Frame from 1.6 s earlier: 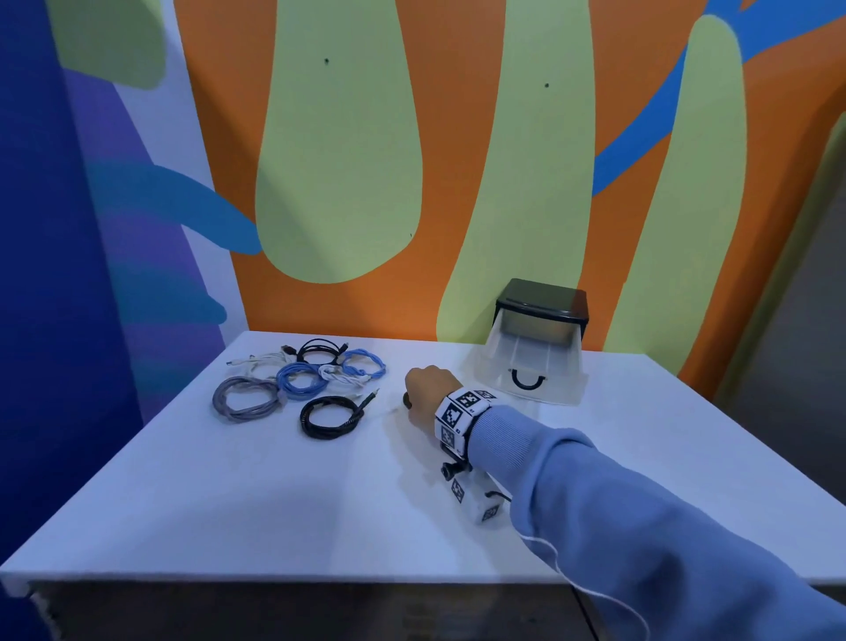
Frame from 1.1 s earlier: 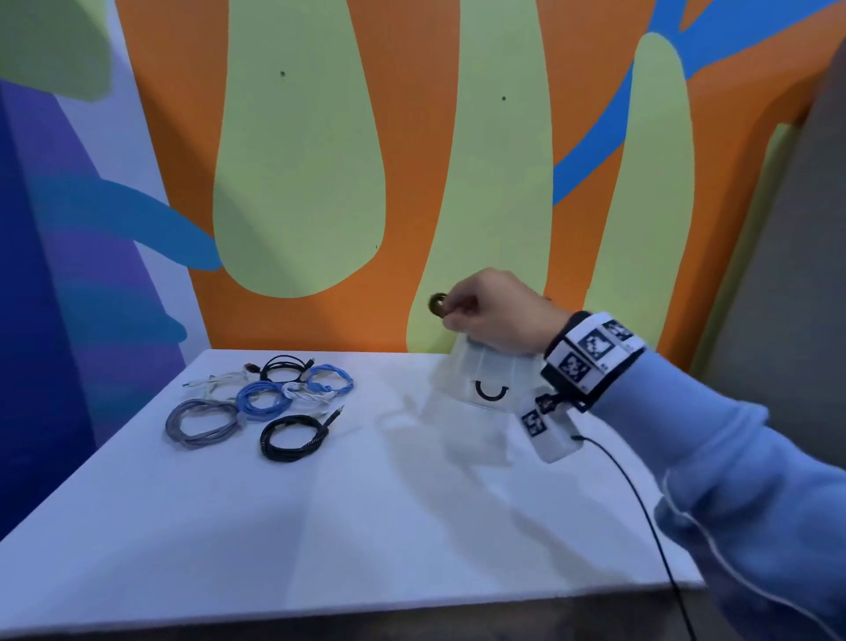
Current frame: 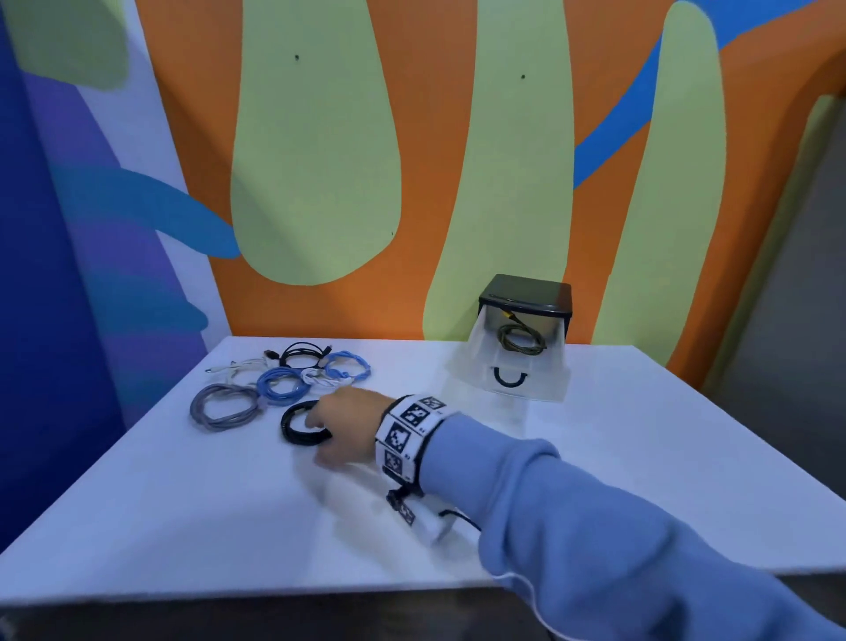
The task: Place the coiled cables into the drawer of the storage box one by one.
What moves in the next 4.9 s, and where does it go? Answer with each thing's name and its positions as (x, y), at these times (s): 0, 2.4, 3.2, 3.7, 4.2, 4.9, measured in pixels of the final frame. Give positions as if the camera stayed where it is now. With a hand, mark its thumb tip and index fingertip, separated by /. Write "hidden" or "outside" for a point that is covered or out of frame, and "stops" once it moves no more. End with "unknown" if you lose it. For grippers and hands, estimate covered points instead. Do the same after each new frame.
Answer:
light blue coiled cable: (345, 366) hidden hidden (517, 340) (519, 333) hidden
clear plastic drawer with black handle: (514, 362) (514, 362) (514, 362) (514, 362) (529, 356) (541, 338)

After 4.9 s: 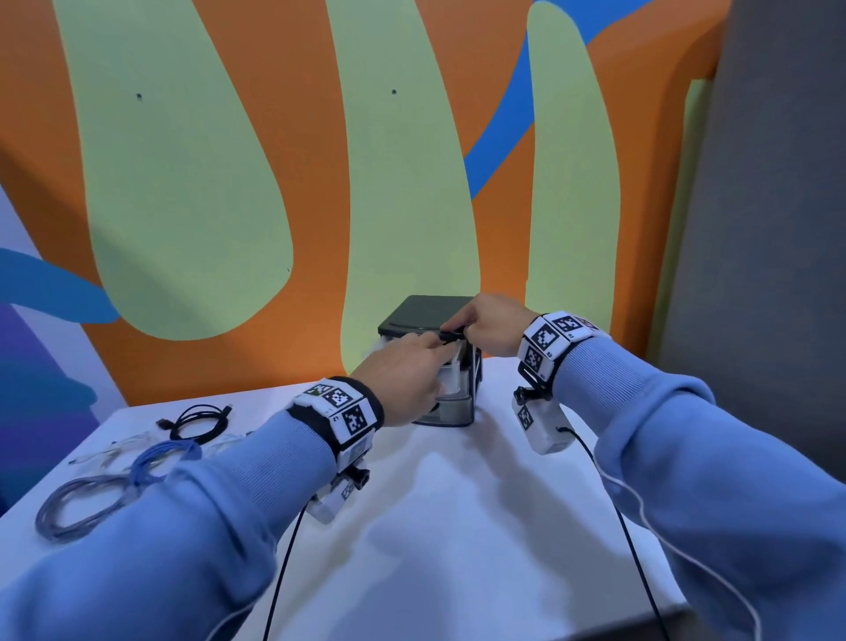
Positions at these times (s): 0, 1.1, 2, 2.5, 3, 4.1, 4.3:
clear plastic drawer with black handle: (447, 365) (427, 355) (402, 357) stops
clear plastic drawer with black handle: (452, 386) (452, 386) (426, 391) (397, 447) (377, 445) stops
left hand: (433, 381)/(452, 350) (409, 344)/(403, 342) (393, 417)/(418, 397) (370, 489)/(388, 465) unknown
right hand: (477, 325)/(440, 334) (449, 323)/(440, 323) (447, 329)/(439, 327) (460, 333)/(447, 342) unknown

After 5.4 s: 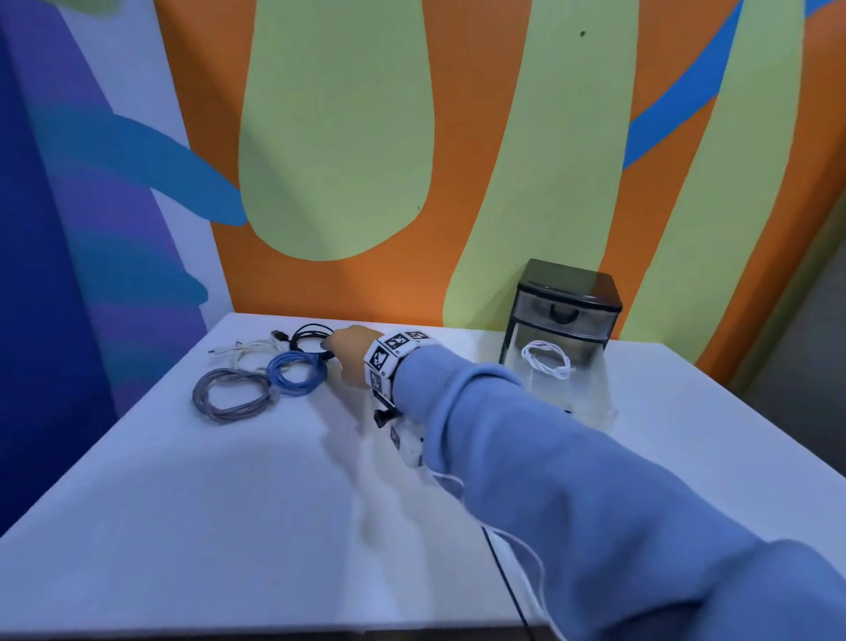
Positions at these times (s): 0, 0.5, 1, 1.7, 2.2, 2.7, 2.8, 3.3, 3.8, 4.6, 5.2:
blue coiled cable: (296, 373) (296, 373) (296, 373) (296, 373) hidden hidden hidden hidden (550, 361) (551, 359) (555, 369)

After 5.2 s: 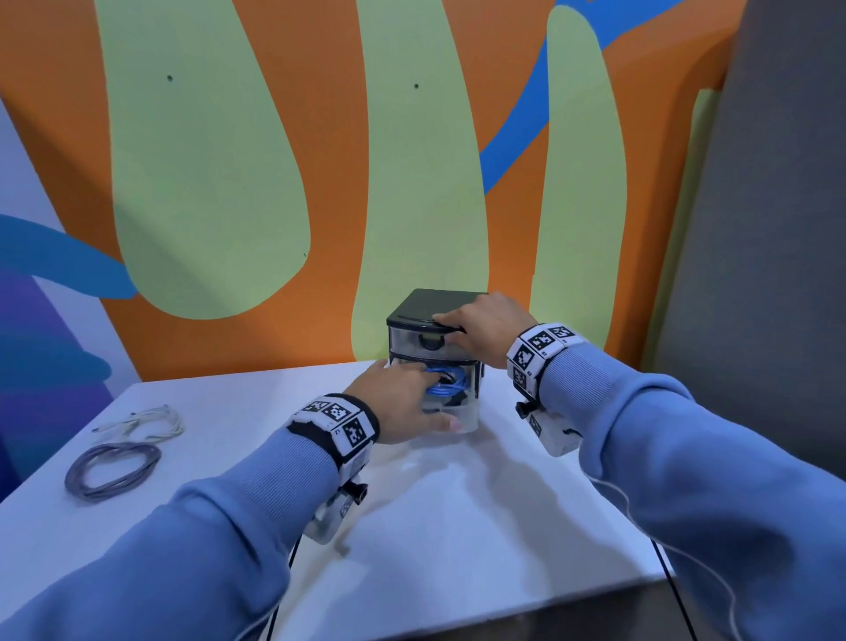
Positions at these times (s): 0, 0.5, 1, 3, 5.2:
gray coiled cable: (112, 469) (112, 469) (112, 469) hidden (425, 414)
clear plastic drawer with black handle: (444, 403) (454, 378) (429, 374) stops
clear plastic drawer with black handle: hidden (453, 406) (433, 404) (420, 452) (420, 452)
left hand: (459, 420)/(437, 385) (441, 375)/(423, 360) (406, 436)/(421, 412) unknown

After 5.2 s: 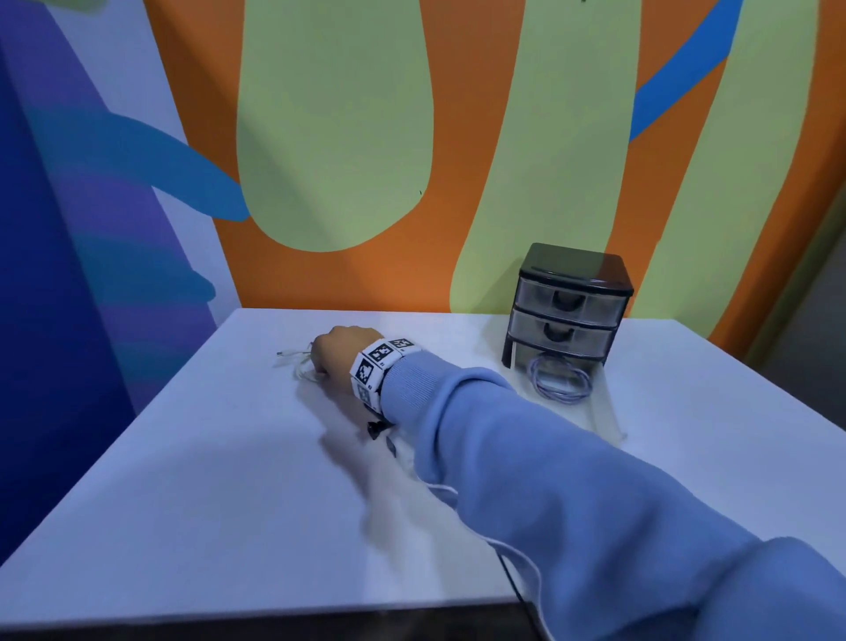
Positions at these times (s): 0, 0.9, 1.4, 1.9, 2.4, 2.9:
white loosely coiled cable: hidden hidden (547, 402) (560, 391) hidden hidden
clear plastic drawer with black handle: (568, 400) (568, 400) (568, 400) (572, 399) (575, 370) (566, 366)

